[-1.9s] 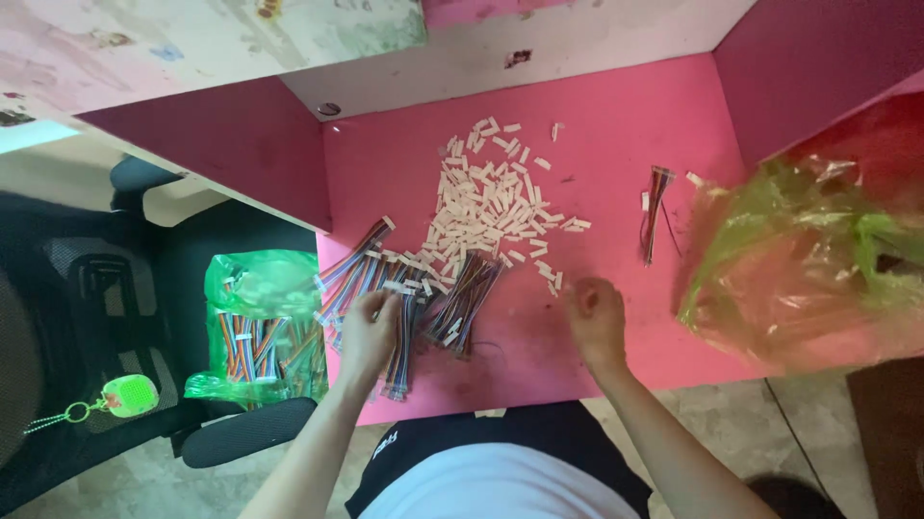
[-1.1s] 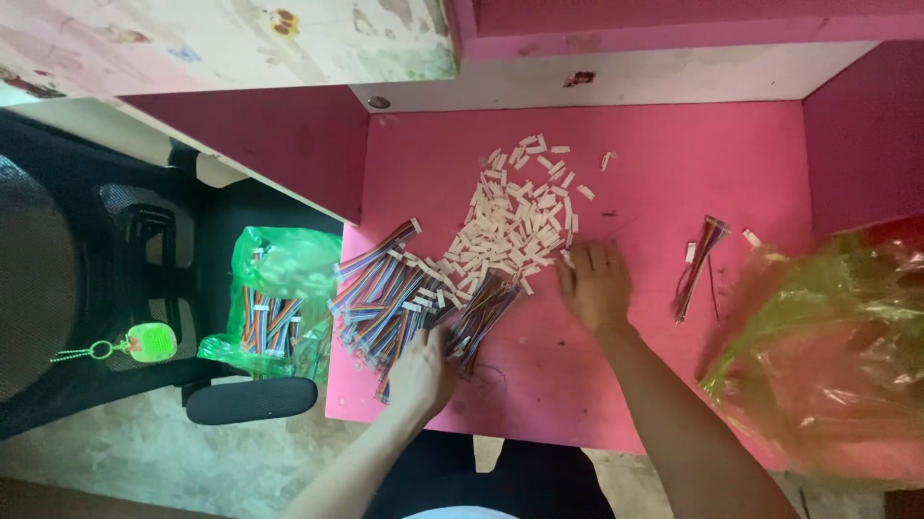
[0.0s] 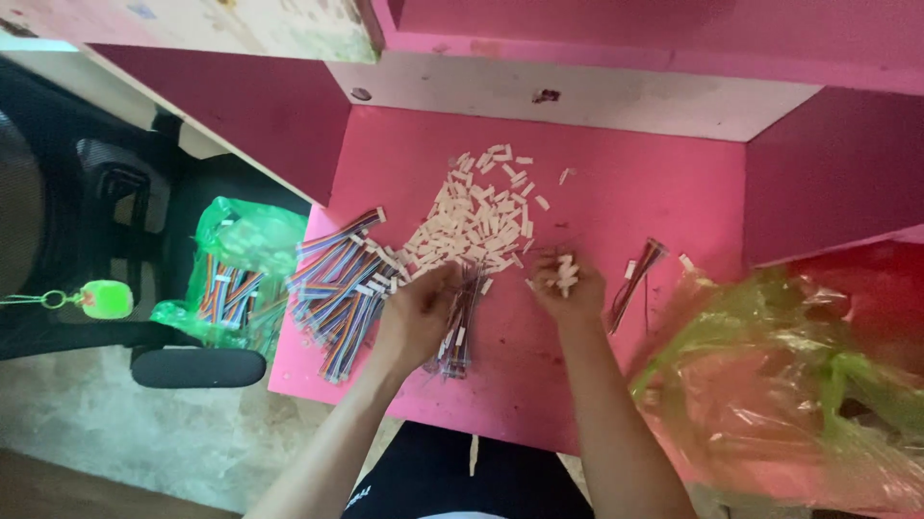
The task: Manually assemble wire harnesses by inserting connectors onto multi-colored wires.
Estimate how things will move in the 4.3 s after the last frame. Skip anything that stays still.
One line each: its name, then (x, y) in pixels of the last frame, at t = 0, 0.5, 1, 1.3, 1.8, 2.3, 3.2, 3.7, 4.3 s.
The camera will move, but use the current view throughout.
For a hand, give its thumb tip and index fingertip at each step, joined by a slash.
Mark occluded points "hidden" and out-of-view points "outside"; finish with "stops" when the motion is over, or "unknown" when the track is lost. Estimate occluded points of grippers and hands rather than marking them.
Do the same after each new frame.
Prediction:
multi-colored ribbon cable: hidden (476, 277) (442, 278) (416, 295) (414, 330) (350, 401) (342, 387) (344, 405) (329, 393)
handful of white connectors: (566, 274) (524, 373) (494, 375) (474, 377) (470, 417) (452, 387) (448, 378) (454, 410) (469, 428)
left hand: (454, 286)/(452, 269) (467, 355)/(458, 275) (414, 325)/(433, 337) (406, 316)/(432, 323) (399, 275)/(428, 280) (389, 371)/(407, 384) (393, 346)/(413, 359) (391, 392)/(408, 401) (376, 399)/(383, 412)
right hand: (576, 257)/(565, 248) (497, 324)/(489, 338) (432, 350)/(428, 363) (429, 374)/(426, 374) (420, 410)/(420, 421) (441, 325)/(450, 382) (445, 316)/(430, 343) (437, 383)/(431, 339) (436, 398)/(423, 380)

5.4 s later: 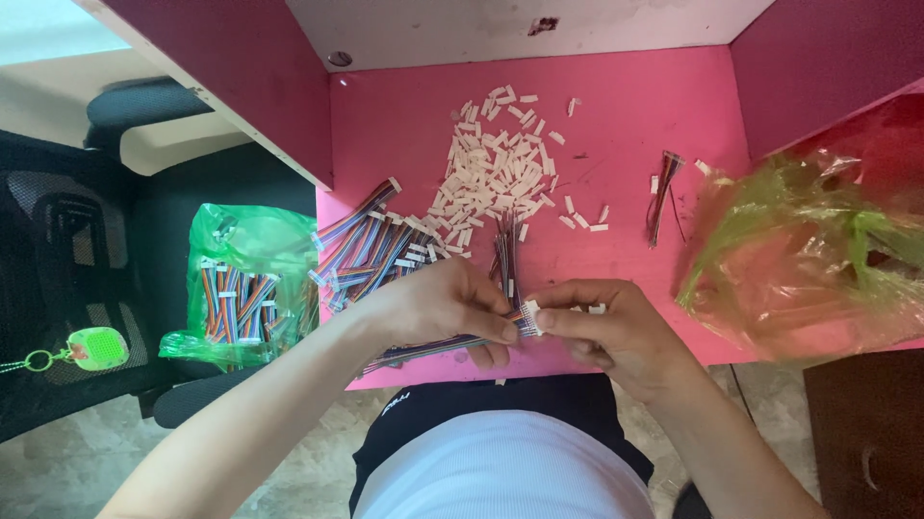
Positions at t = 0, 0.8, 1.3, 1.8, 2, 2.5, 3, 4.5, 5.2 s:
multi-colored ribbon cable: (445, 346) (450, 351) (451, 343) (457, 344) (462, 343) (461, 348) (464, 333) (470, 326) (464, 301)
handful of white connectors: (595, 311) (576, 317) (572, 318) (575, 315) (578, 312) (578, 312) (577, 310) (576, 304) (584, 338)
left hand: (513, 337)/(509, 346) (518, 332)/(519, 346) (509, 328)/(502, 342) (512, 321)/(518, 338) (507, 322)/(504, 331) (509, 329)/(511, 327) (512, 317)/(501, 326) (522, 312)/(511, 332) (508, 323)/(506, 310)

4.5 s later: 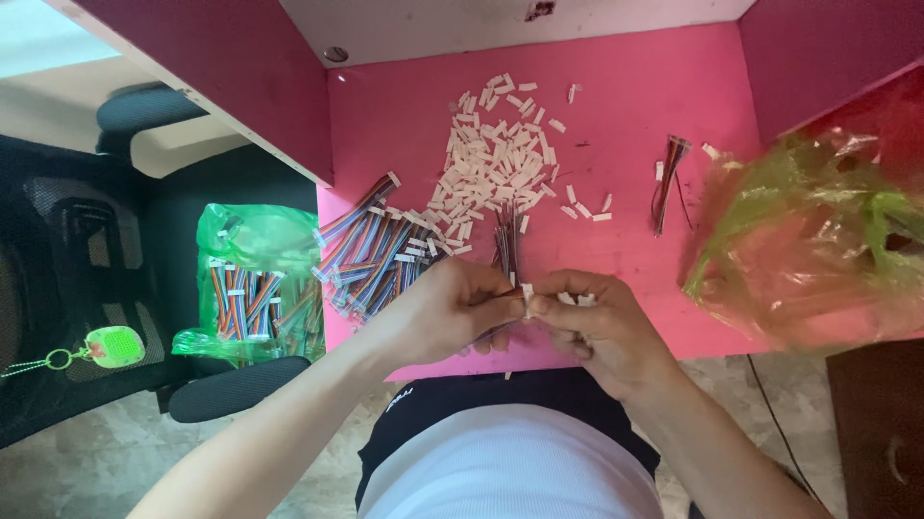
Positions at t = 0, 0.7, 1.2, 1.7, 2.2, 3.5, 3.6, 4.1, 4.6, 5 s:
multi-colored ribbon cable: (462, 326) (456, 300) (381, 280) (365, 286) stops
multi-colored ribbon cable: hidden hidden hidden (514, 266) (524, 266) (501, 355) (488, 346) (475, 362) (460, 351) (459, 351)
handful of white connectors: (576, 300) (586, 334) (581, 330) (576, 326) (572, 322) hidden hidden (585, 343) (601, 344) (602, 343)
small white connector: (527, 300) (533, 295) (468, 274) (403, 254) stops
left hand: (519, 309)/(509, 329) (506, 321)/(503, 307) (429, 268)/(425, 260) (518, 326)/(527, 324) (523, 292)/(535, 299) (539, 298)/(553, 312) (532, 291)/(546, 305) (526, 333)/(538, 344) (519, 338)/(521, 351) (523, 338)/(523, 353)
right hand: (537, 304)/(535, 298) (545, 298)/(536, 297) (527, 313)/(528, 328) (538, 322)/(551, 343) (527, 329)/(531, 339) (573, 255)/(583, 311) (576, 257)/(578, 314) (558, 317)/(533, 297) (567, 318)/(550, 316) (568, 317)/(545, 311)

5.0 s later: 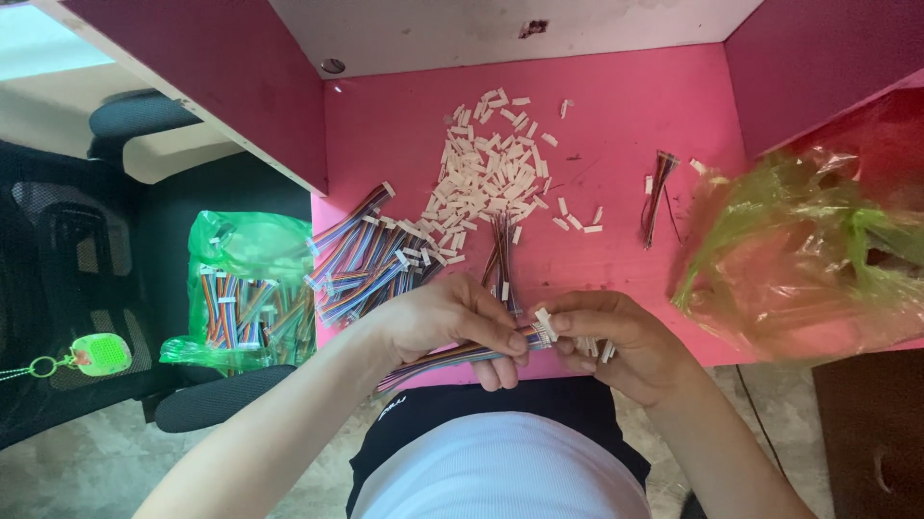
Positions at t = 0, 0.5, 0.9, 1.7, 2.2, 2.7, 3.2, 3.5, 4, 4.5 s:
multi-colored ribbon cable: (456, 355) (451, 349) (450, 342) (451, 346) (450, 341) (454, 344) (460, 335) (462, 318) (473, 311) (460, 303)
handful of white connectors: (596, 347) (603, 349) (609, 350) (603, 319) (605, 335) (595, 325) (587, 323) (589, 313) (591, 327) (598, 340)
small white connector: (546, 324) (546, 325) (548, 322) (544, 323) (545, 326) (539, 317) (533, 321) (534, 308) (540, 299) (546, 297)
left hand: (519, 342)/(519, 357) (521, 338)/(520, 352) (524, 334)/(520, 347) (522, 339)/(520, 350) (522, 333)/(522, 346) (529, 334)/(527, 343) (521, 329)/(512, 346) (524, 317)/(514, 337) (520, 317)/(512, 303) (513, 338)/(525, 313)
right hand: (563, 322)/(541, 316) (564, 323)/(546, 316) (565, 322)/(550, 315) (557, 327)/(547, 320) (561, 327)/(550, 320) (545, 328)/(542, 318) (538, 330)/(533, 322) (547, 315)/(542, 308) (553, 306)/(548, 299) (563, 298)/(558, 293)

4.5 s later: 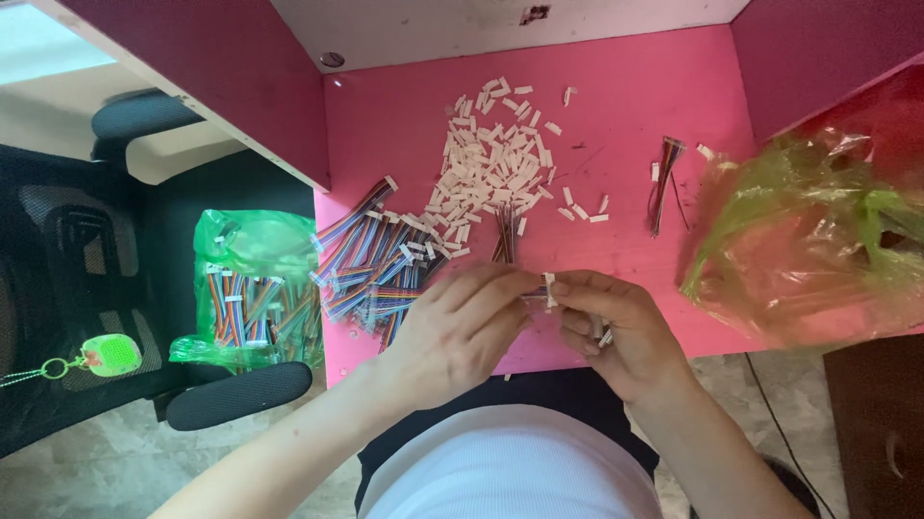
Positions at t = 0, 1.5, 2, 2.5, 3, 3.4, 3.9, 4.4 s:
multi-colored ribbon cable: (462, 298) (457, 305) (389, 292) (399, 297) stops
multi-colored ribbon cable: hidden hidden hidden hidden (506, 282) (509, 267) (529, 239) (514, 241)
handful of white connectors: (602, 333) (583, 306) (571, 318) (560, 328) (550, 338) (555, 332) (562, 326) (570, 318)
small white connector: (549, 291) (530, 299) (466, 276) (412, 258) stops
left hand: (516, 333)/(528, 308) (516, 318)/(520, 293) (420, 271)/(421, 248) (480, 315)/(468, 309) (478, 281)/(490, 286) (501, 312)/(513, 314) (526, 295)/(542, 300) (522, 292)/(536, 284)
right hand: (567, 292)/(561, 286) (541, 304)/(537, 296) (541, 287)/(537, 289) (521, 276)/(521, 275) (524, 315)/(525, 332) (529, 328)/(540, 346) (542, 313)/(534, 321) (530, 320)/(527, 329)

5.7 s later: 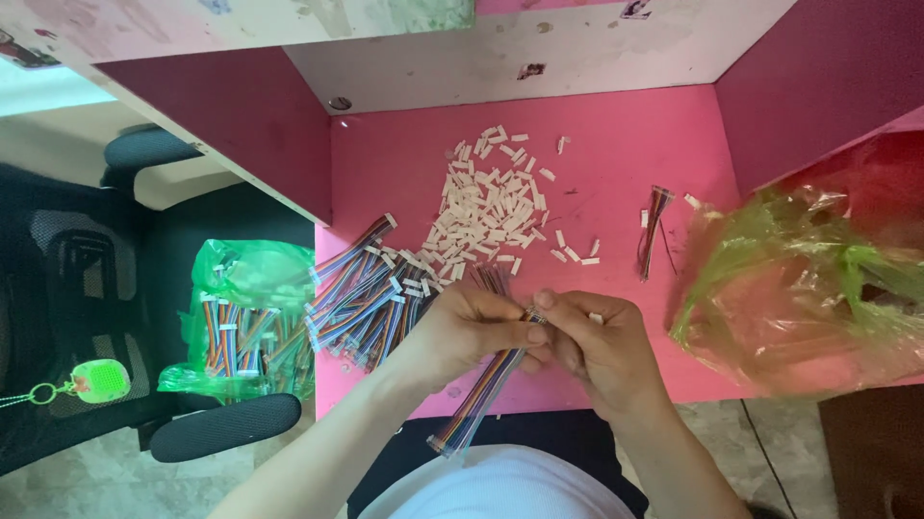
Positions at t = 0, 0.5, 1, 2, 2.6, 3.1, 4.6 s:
multi-colored ribbon cable: (487, 382) (486, 374) (481, 374) (469, 370) (458, 385) (464, 392) (448, 368)
handful of white connectors: (595, 319) (591, 348) (603, 338) (574, 342) (584, 368) (576, 378) (593, 376)
left hand: (538, 332)/(541, 338) (533, 321)/(542, 327) (527, 322)/(537, 328) (516, 324)/(530, 330) (516, 348)/(529, 355) (521, 364)/(532, 377) (518, 357)/(515, 368)
right hand: (553, 297)/(538, 321) (578, 293)/(569, 341) (557, 310)/(546, 314) (579, 302)/(539, 295) (542, 353)/(528, 346) (546, 352)/(531, 335) (556, 340)/(535, 330)

